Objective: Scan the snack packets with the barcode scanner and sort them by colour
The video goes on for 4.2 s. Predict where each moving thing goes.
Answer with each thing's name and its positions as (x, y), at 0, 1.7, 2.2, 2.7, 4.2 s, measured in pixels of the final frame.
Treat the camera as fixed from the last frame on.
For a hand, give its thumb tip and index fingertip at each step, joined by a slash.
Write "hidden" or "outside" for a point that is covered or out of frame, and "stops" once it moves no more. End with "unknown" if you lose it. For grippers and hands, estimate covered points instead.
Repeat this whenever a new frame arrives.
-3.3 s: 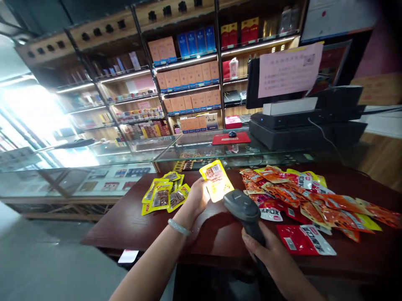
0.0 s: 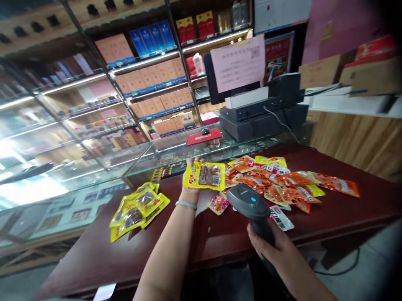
grey barcode scanner: (254, 211) (326, 220) (374, 233) (369, 228) (353, 220)
yellow snack packet: (314, 191) (314, 191) (306, 180) (305, 182) (286, 167)
left hand: (193, 161)/(194, 166) (296, 192)/(304, 192) (314, 189)/(308, 178) (309, 189)/(308, 193) (273, 151)/(275, 157)
right hand: (249, 232)/(247, 228) (317, 236)/(312, 234) (364, 246)/(355, 247) (358, 238)/(348, 238) (343, 230)/(332, 226)

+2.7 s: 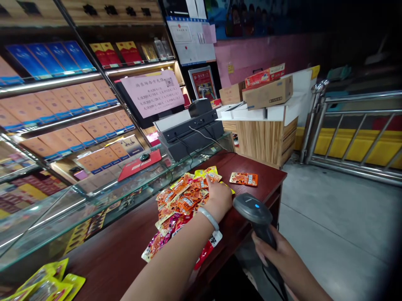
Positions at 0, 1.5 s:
yellow snack packet: (229, 189) (209, 182)
left hand: (232, 194)/(231, 199) (197, 171)/(200, 175)
right hand: (251, 233)/(251, 234) (245, 230)/(245, 225)

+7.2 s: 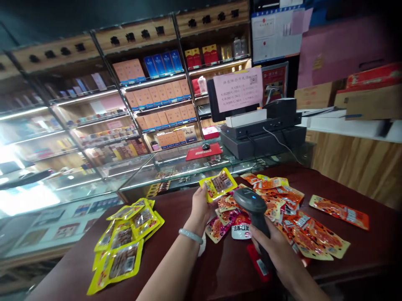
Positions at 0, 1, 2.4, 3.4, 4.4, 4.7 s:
grey barcode scanner: (255, 212) (185, 240) (332, 215) hidden (245, 227) (237, 232)
yellow snack packet: hidden hidden hidden (250, 172) (202, 214) (144, 221)
right hand: (247, 223)/(249, 226) (178, 262)/(186, 261) (325, 222)/(312, 220) unknown

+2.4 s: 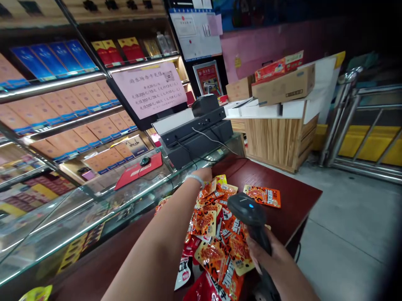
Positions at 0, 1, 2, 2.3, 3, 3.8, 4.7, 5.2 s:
grey barcode scanner: (252, 219) hidden outside outside outside (248, 233) outside outside
yellow snack packet: hidden (168, 201) (112, 293) outside hidden hidden hidden hidden
yellow snack packet: (220, 180) hidden hidden hidden hidden hidden (101, 267) outside

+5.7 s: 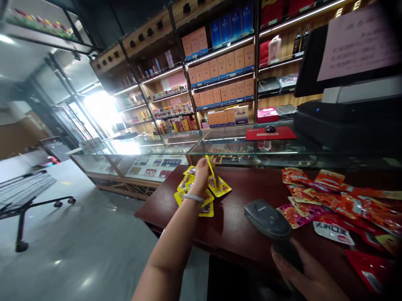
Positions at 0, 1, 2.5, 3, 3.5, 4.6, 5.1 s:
grey barcode scanner: (273, 229) hidden (296, 200) (285, 200) hidden (286, 204) (368, 223)
pink snack packet: hidden hidden (252, 166) (251, 164) (253, 166) (239, 172) (241, 174)
left hand: (203, 157)/(205, 161) (193, 183)/(191, 177) (251, 177)/(249, 173) (239, 171)/(240, 172) (242, 171)/(249, 178) (244, 176)/(242, 174) (298, 201)/(293, 193)

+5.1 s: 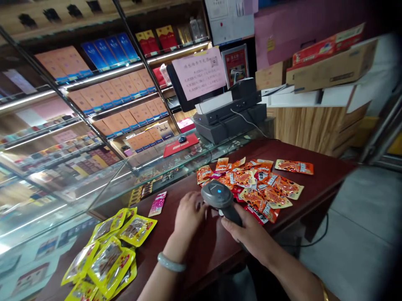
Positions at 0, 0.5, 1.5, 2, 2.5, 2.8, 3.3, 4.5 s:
grey barcode scanner: (223, 202) (237, 197) (216, 215) (198, 233) (203, 227) (215, 214) (226, 206) (210, 221)
pink snack packet: hidden (218, 200) (182, 215) (170, 214) (161, 208) stops
orange snack packet: hidden hidden (207, 188) (207, 188) (207, 188) (207, 188) (198, 189) (172, 224)
left hand: (203, 203)/(200, 197) (219, 203)/(209, 199) (179, 220)/(184, 216) (166, 219)/(171, 216) (158, 210)/(153, 204) (204, 201)/(202, 188) (198, 192)/(199, 191) (165, 215)/(166, 217)
right hand: (220, 219)/(217, 211) (233, 212)/(231, 208) (212, 233)/(215, 232) (200, 251)/(199, 242) (204, 243)/(201, 236) (214, 231)/(212, 224) (226, 222)/(223, 216) (209, 241)/(213, 237)

